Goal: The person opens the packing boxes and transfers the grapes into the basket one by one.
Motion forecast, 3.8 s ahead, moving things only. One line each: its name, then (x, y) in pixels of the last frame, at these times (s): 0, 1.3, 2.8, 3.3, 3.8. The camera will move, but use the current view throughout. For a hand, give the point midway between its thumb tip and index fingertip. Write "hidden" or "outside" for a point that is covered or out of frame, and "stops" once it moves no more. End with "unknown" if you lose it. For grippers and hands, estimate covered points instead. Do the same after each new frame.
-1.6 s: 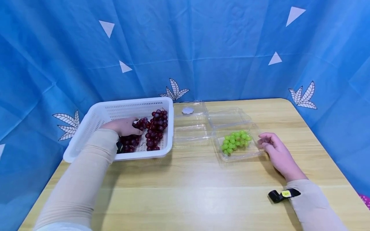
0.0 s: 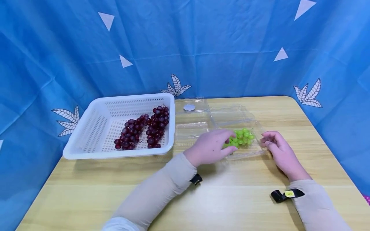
bunch of green grapes: (239, 139) (244, 139) (124, 105) (105, 118) (110, 133)
left hand: (235, 143) (246, 139) (123, 100) (100, 114) (105, 125)

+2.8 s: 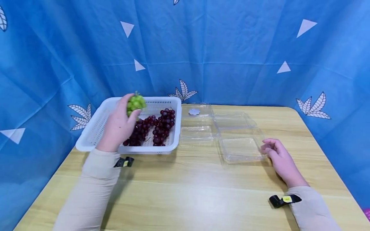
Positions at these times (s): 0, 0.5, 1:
bunch of green grapes: (135, 105) (116, 116) (118, 130)
left hand: (135, 100) (112, 112) (115, 122)

